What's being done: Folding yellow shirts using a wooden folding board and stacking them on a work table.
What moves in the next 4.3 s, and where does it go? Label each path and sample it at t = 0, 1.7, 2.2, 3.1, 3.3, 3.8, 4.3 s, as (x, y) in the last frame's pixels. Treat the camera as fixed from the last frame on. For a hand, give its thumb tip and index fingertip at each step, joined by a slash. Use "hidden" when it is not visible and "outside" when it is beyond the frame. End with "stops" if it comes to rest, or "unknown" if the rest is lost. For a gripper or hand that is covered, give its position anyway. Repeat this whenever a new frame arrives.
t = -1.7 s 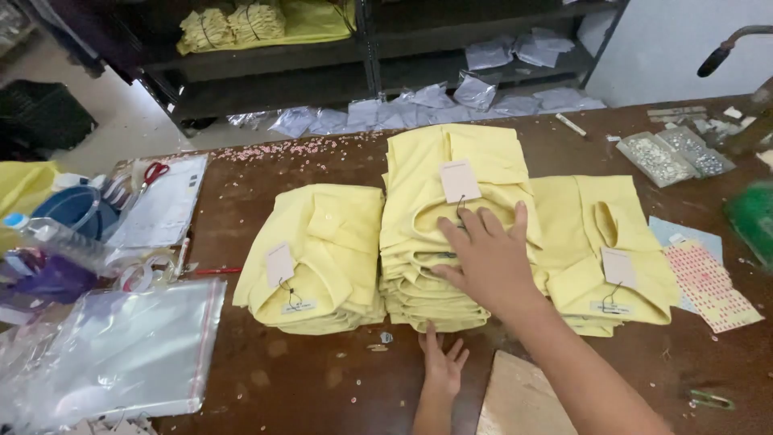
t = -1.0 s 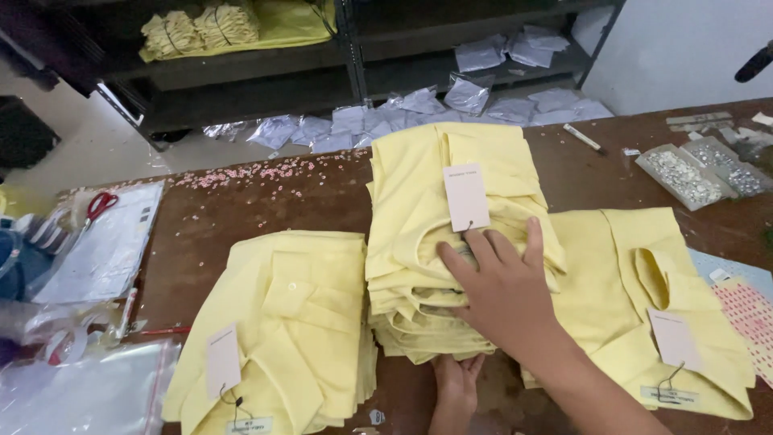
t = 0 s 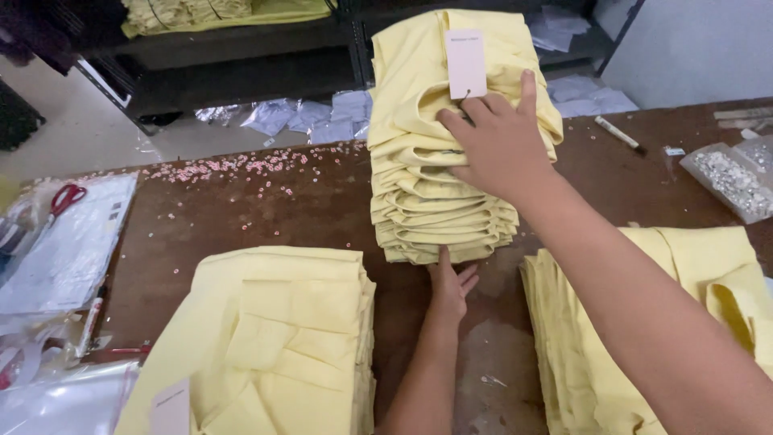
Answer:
tall stack of folded yellow shirts: (457, 135) (408, 260) stops
left hand: (441, 242)/(434, 253) outside unknown
right hand: (453, 171)/(446, 117) outside unknown

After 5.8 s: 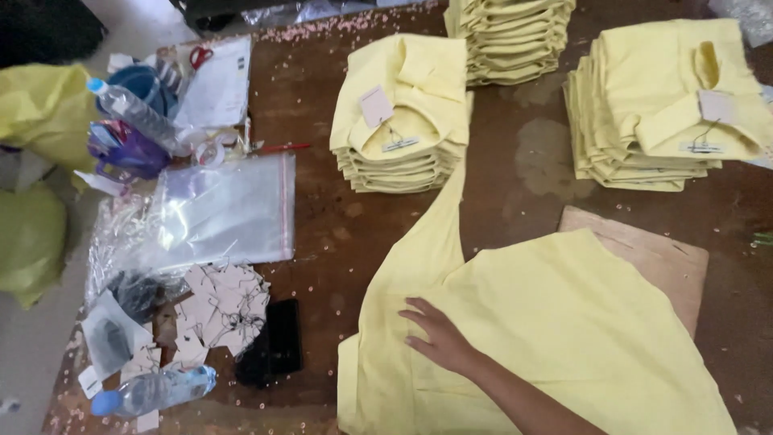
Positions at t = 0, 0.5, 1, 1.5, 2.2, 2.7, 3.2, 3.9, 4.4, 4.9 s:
yellow long-sleeved shirt: (537, 338) (496, 328) (531, 308) (547, 310) (541, 277) (547, 294) (497, 330) stops
wooden folding board: (652, 266) (652, 266) (652, 266) (652, 266) (657, 229) (734, 240) (654, 277) (397, 348) (397, 342) (397, 339)
left hand: (364, 426)/(353, 411) (424, 322)/(414, 293) (431, 283)/(422, 260) (453, 316)/(436, 294) (591, 347)/(594, 322) (575, 348)/(584, 325) (417, 403)/(409, 389) (347, 383)/(336, 371) (350, 378)/(340, 368) outside
right hand: (406, 339)/(400, 314) (545, 303)/(569, 282) (559, 269)/(575, 241) (594, 320)/(607, 293) (660, 235)/(677, 235) (754, 257)/outside (683, 295)/(696, 292) (423, 330)/(427, 307) outside/(582, 418) outside

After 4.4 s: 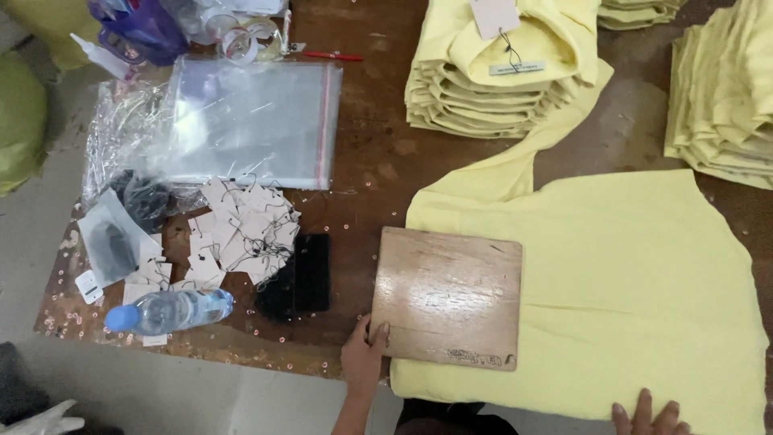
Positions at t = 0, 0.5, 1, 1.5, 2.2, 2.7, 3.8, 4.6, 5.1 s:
yellow long-sleeved shirt: (586, 296) (586, 296) (656, 386) (707, 375) (689, 349) (711, 362) (671, 283) (639, 258) (662, 315)
wooden folding board: (447, 298) (434, 278) stops
left hand: (385, 327)/(371, 315) (397, 406)/(385, 384) outside (469, 333)/(430, 294) (457, 403)/(433, 373) (524, 422)/(515, 417) (497, 298)/(488, 285) (462, 194)/(453, 194) (453, 261)/(452, 279)
right hand: (607, 417)/(620, 399) outside outside outside/(759, 409) (748, 428)/(769, 419) (549, 414)/(537, 380) (640, 308)/(633, 298) (675, 205)/(674, 201) (695, 337)/(699, 323)

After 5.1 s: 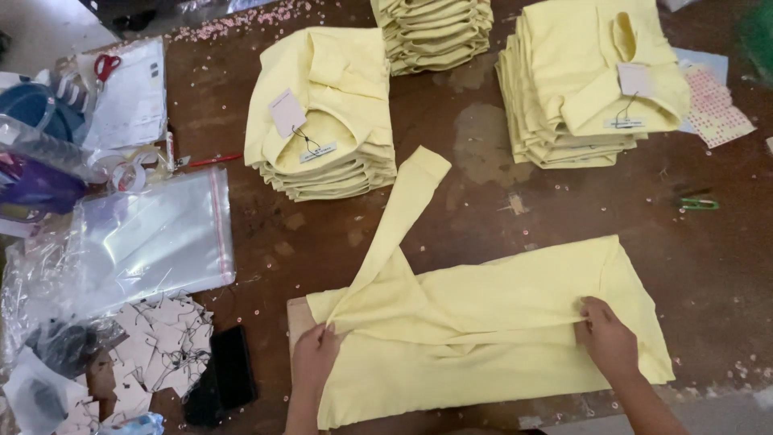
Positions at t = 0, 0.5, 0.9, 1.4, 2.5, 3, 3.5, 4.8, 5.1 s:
yellow long-sleeved shirt: (483, 332) (483, 339) (482, 334) (479, 327) (463, 360) (460, 366) (458, 357) (485, 337) (497, 343)
left hand: (331, 324)/(337, 341) (330, 339)/(339, 345) (335, 337)/(339, 349) (333, 338)/(333, 351) (331, 324)/(337, 336) (344, 377)/(358, 360) (337, 387)/(331, 366) (653, 397)/(635, 354) (644, 405)/(636, 361)
right hand: (584, 324)/(585, 309) (597, 357)/(595, 350) (523, 300)/(525, 274) (498, 235)/(495, 222) outside (369, 283)/(356, 261) (347, 313)/(351, 292) (616, 277)/(621, 259) (604, 270)/(614, 274)

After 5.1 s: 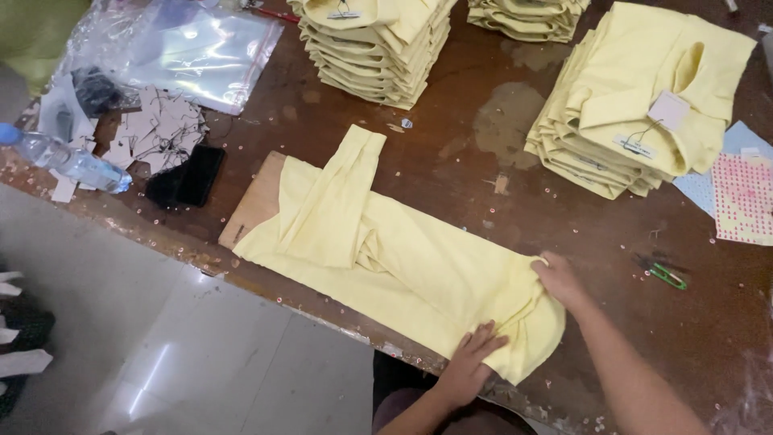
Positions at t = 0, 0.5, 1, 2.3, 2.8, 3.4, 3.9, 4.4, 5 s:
yellow long-sleeved shirt: (405, 266) (370, 249) (369, 251) (300, 221) (279, 202) (303, 242) (324, 233) (328, 226) (310, 219)
wooden folding board: (256, 201) (256, 201) (256, 201) (264, 206) (287, 203) (371, 288) (386, 279) (472, 284) (500, 234)
left hand: (484, 367)/(502, 333) (423, 337)/(432, 335) (465, 365)/(445, 314) (223, 242)/(226, 253) (201, 253)/(191, 263) (272, 313)/(274, 311) (304, 295)/(304, 292) (321, 293)/(315, 294) (286, 278)/(290, 286)
right hand: (534, 264)/(540, 271) (480, 285)/(468, 272) (480, 313)/(451, 293) (296, 166)/(310, 157) (310, 168)/(312, 159) (333, 243)/(323, 245) (367, 297)/(363, 294) (508, 316)/(509, 313) (330, 280)/(330, 251)

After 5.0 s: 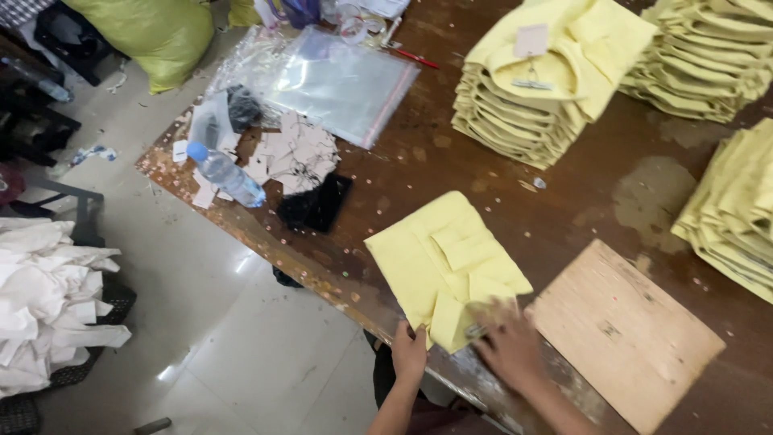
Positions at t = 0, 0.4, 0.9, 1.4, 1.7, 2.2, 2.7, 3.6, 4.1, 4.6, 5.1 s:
yellow long-sleeved shirt: (447, 268) (413, 227) (405, 209) (405, 209) (404, 210) (406, 218) (412, 217) (414, 239) stops
pale pink hang tag: hidden hidden hidden hidden (360, 274) (404, 296) (463, 303) (459, 310) (454, 311) (445, 320) (434, 332)
left hand: (420, 325)/(421, 333) (362, 262)/(359, 268) (305, 153)/(304, 148) (322, 151)/(326, 153) (372, 230)/(379, 228) (406, 278)/(406, 281) (399, 281)/(405, 267) (418, 293)/(428, 291) (411, 266)/(411, 272) (408, 281)/(412, 268) (415, 303)/(424, 287)
right hand: (474, 340)/(475, 308) (386, 285)/(381, 256) (381, 271)/(372, 233) (385, 268)/(376, 237) (403, 256)/(399, 234) (480, 280)/(471, 284) (429, 315)/(430, 309) (432, 303)/(430, 301) (434, 330)/(434, 321) (444, 331)/(444, 323) (442, 318)/(444, 319)

